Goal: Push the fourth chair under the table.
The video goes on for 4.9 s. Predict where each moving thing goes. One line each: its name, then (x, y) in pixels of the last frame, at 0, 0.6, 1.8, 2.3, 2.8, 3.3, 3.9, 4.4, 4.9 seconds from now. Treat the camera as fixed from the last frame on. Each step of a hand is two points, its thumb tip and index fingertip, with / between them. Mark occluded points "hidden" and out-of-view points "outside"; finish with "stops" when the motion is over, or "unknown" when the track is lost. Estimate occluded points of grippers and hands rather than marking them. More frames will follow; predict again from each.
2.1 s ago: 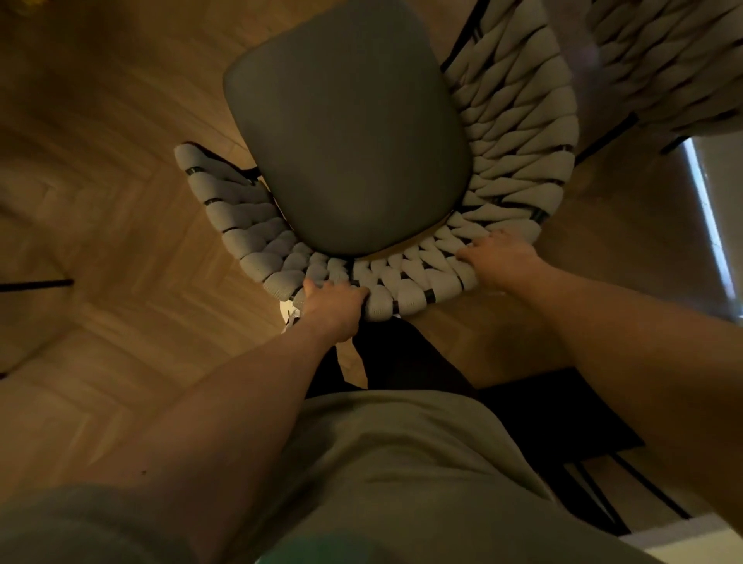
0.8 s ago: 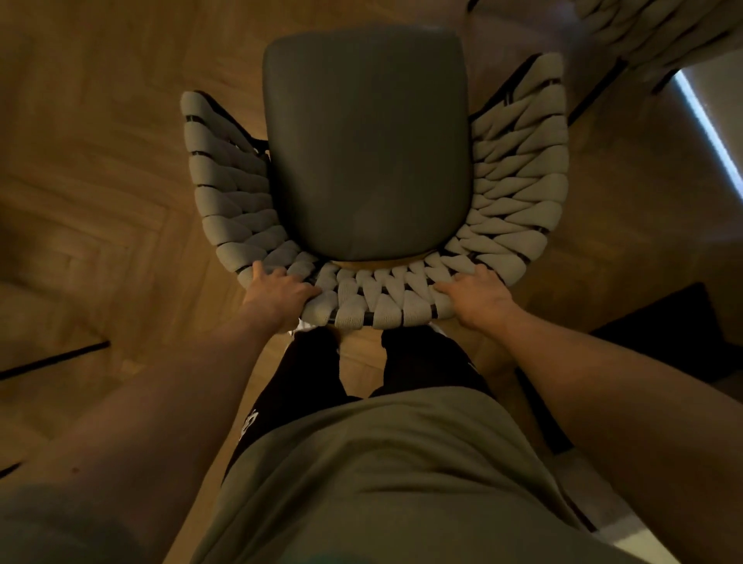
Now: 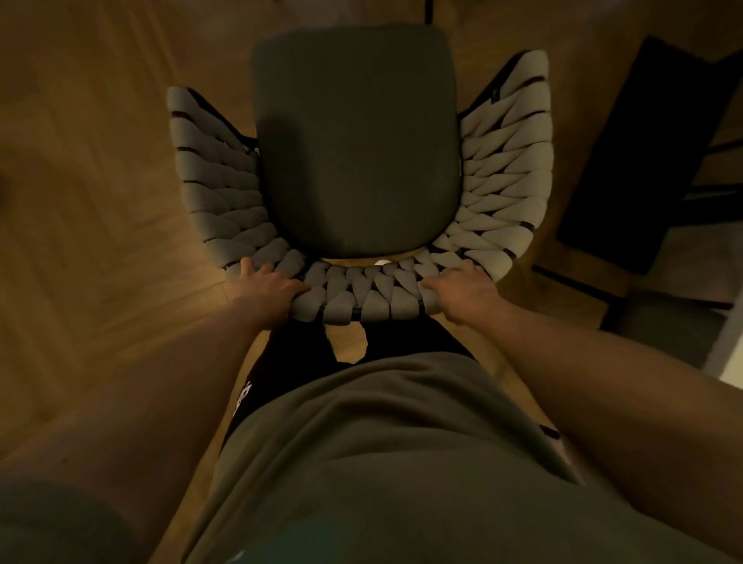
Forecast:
grey woven-back chair: (360, 165) (404, 170) (462, 160) (478, 132) (490, 112) (496, 121) (547, 147) (538, 135) (546, 133)
left hand: (291, 309)/(309, 283) (259, 236)/(295, 230) (341, 24)/(353, 60) outside outside outside outside outside outside
right hand: (444, 306)/(424, 282) (390, 326)/(390, 299) (326, 194)/(347, 185) (338, 102)/(365, 103) (350, 8)/(395, 30) (378, 94)/(377, 132) (460, 137)/(459, 170) (446, 128)/(447, 167) (459, 128)/(459, 163)

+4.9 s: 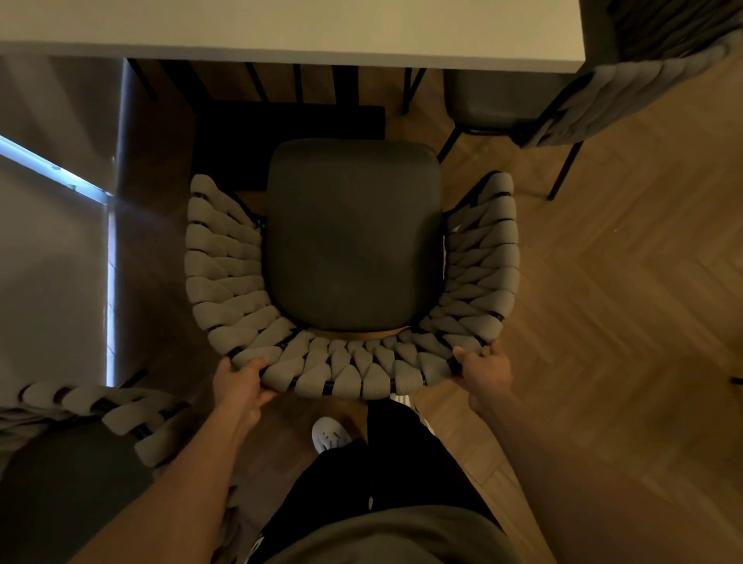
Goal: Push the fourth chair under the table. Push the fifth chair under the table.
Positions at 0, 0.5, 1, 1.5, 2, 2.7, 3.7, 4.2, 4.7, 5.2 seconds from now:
grey woven-back chair: (354, 252) (355, 233) (354, 235) (328, 224) stops
grey woven-back chair: (72, 483) (72, 483) (72, 483) (72, 483) (72, 483) (72, 483) (104, 538) (139, 541) outside (168, 555)
left hand: (266, 358)/(238, 352) (272, 327)/(251, 321) (267, 331)/(248, 323) (272, 352)/(257, 354) (270, 429)/(267, 426) (158, 537)/(157, 525) outside/(209, 547) outside/(252, 542) outside (287, 509)/(252, 494)
right hand: (456, 349)/(475, 334) (457, 318)/(480, 306) (452, 324)/(475, 312) (431, 349)/(440, 356) (348, 406)/(360, 394) (185, 488)/(196, 453) (182, 482)/(172, 477) (215, 475)/(212, 479) (259, 520)/(242, 520) (178, 426)/(165, 447)

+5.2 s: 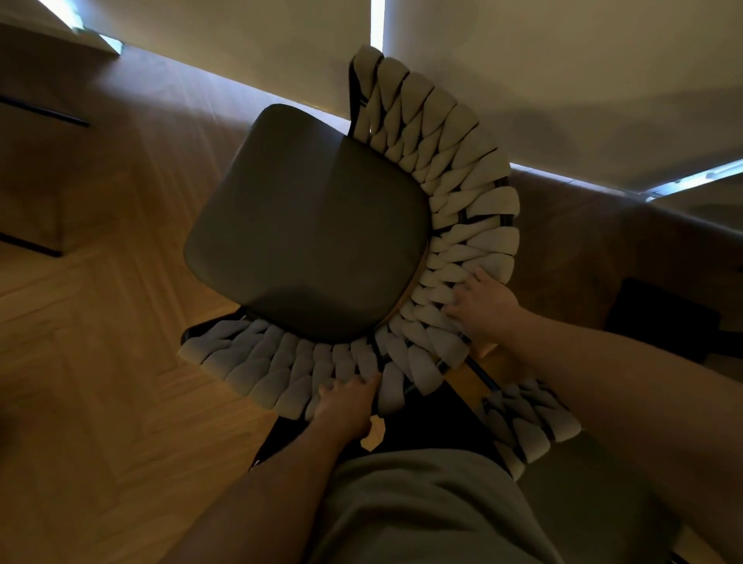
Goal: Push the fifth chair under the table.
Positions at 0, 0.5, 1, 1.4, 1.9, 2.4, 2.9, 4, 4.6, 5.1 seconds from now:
grey woven-back chair: (331, 233) (345, 226) (360, 219) (358, 218) (351, 217) (351, 216) (370, 224) (459, 223) (477, 192) (457, 193)
left hand: (363, 421)/(379, 373) (336, 406)/(354, 370) (304, 382)/(330, 353) (287, 374)/(319, 350) (294, 394)/(321, 344) (275, 365)/(309, 342) (239, 319)/(279, 316) (316, 168)/(344, 193) (351, 76)/(372, 118) (327, 69)/(351, 111)
right hand: (474, 347)/(449, 309) (446, 372)/(443, 340) (416, 389)/(425, 356) (400, 389)/(413, 354) (459, 359)/(443, 326) (437, 352)/(425, 337) (384, 380)/(378, 365) (356, 320)/(369, 304) (355, 240)/(364, 239) (328, 227)/(343, 227)

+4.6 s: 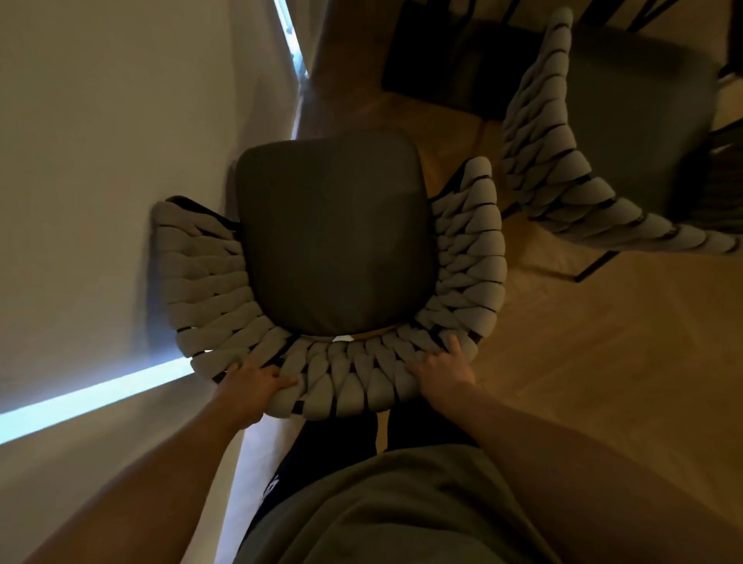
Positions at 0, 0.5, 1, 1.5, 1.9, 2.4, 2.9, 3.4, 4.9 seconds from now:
grey woven-back chair: (339, 250) (338, 269) (352, 285) (355, 286) (351, 291) (351, 294) (348, 286) (358, 245) (352, 109)
left hand: (264, 400)/(297, 372) (259, 424)/(292, 393) (280, 450)/(313, 414) (279, 452)/(309, 414) (265, 490)/(281, 430) (247, 408)/(234, 396) (228, 386)/(211, 376) (227, 310)/(211, 300) (256, 194)/(258, 188)
right hand: (423, 378)/(415, 366) (416, 408)/(408, 389) (435, 429)/(424, 402) (435, 435)/(425, 409) (433, 427)/(426, 404) (466, 369)/(484, 368) (480, 364)/(495, 353) (469, 338)/(487, 325) (407, 213)/(420, 214)

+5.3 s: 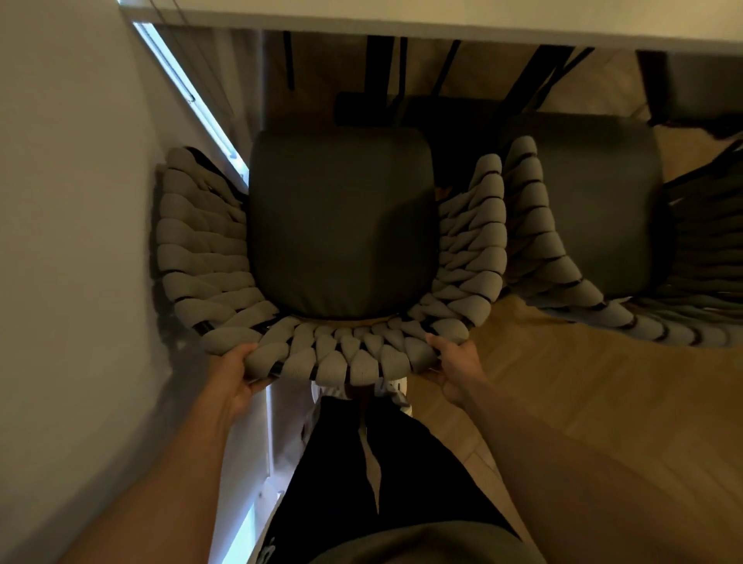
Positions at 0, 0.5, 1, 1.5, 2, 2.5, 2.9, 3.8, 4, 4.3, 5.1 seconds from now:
grey woven-back chair: (342, 238) (343, 218) (344, 219) (343, 217) (348, 215) (348, 210) (353, 195) (347, 140) (348, 138) stops
left hand: (257, 343)/(255, 335) (260, 317)/(259, 311) (258, 313)/(260, 311) (242, 315)/(251, 317) (260, 306)/(264, 306) (270, 314)/(271, 298) (277, 294)/(280, 276) (274, 218)/(279, 214) (275, 215)/(279, 213) (277, 214)/(280, 213) (266, 205)/(271, 209)
right hand: (426, 335)/(437, 329) (424, 310)/(435, 305) (420, 314)/(430, 317) (416, 313)/(430, 321) (412, 302)/(411, 312) (415, 303)/(426, 307) (425, 288)/(430, 290) (412, 210)/(426, 217) (413, 207)/(427, 216) (414, 206)/(429, 215) (410, 195)/(415, 206)

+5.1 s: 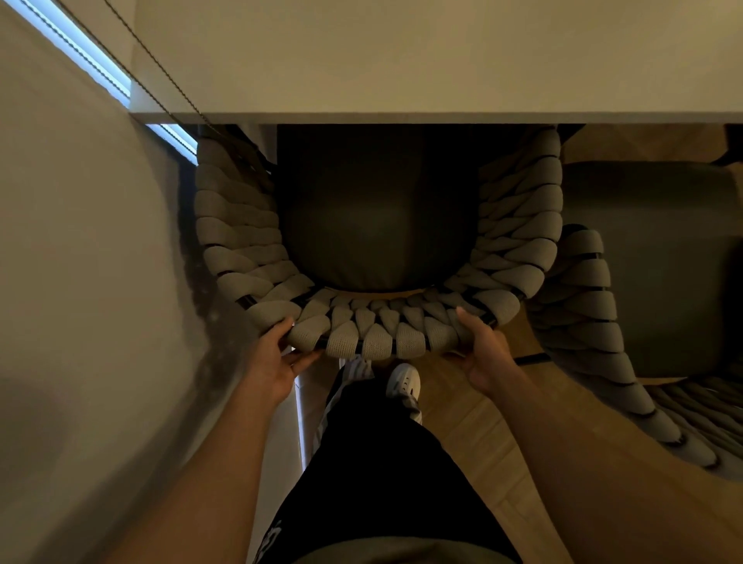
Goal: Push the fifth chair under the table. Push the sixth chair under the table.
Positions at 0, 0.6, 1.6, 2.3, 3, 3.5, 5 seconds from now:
grey woven-back chair: (659, 285) (659, 285) (659, 285) (659, 285) (666, 288) (656, 284) (637, 209)
left hand: (295, 321)/(300, 317) (339, 376)/(342, 372) (590, 422)/(593, 424) (663, 431)/(635, 425) (711, 438)/(679, 434) (705, 436)/(676, 423) (681, 317)/(640, 309)
right hand: (454, 310)/(458, 310) (468, 386)/(467, 379) (686, 480)/(675, 472) outside outside outside outside

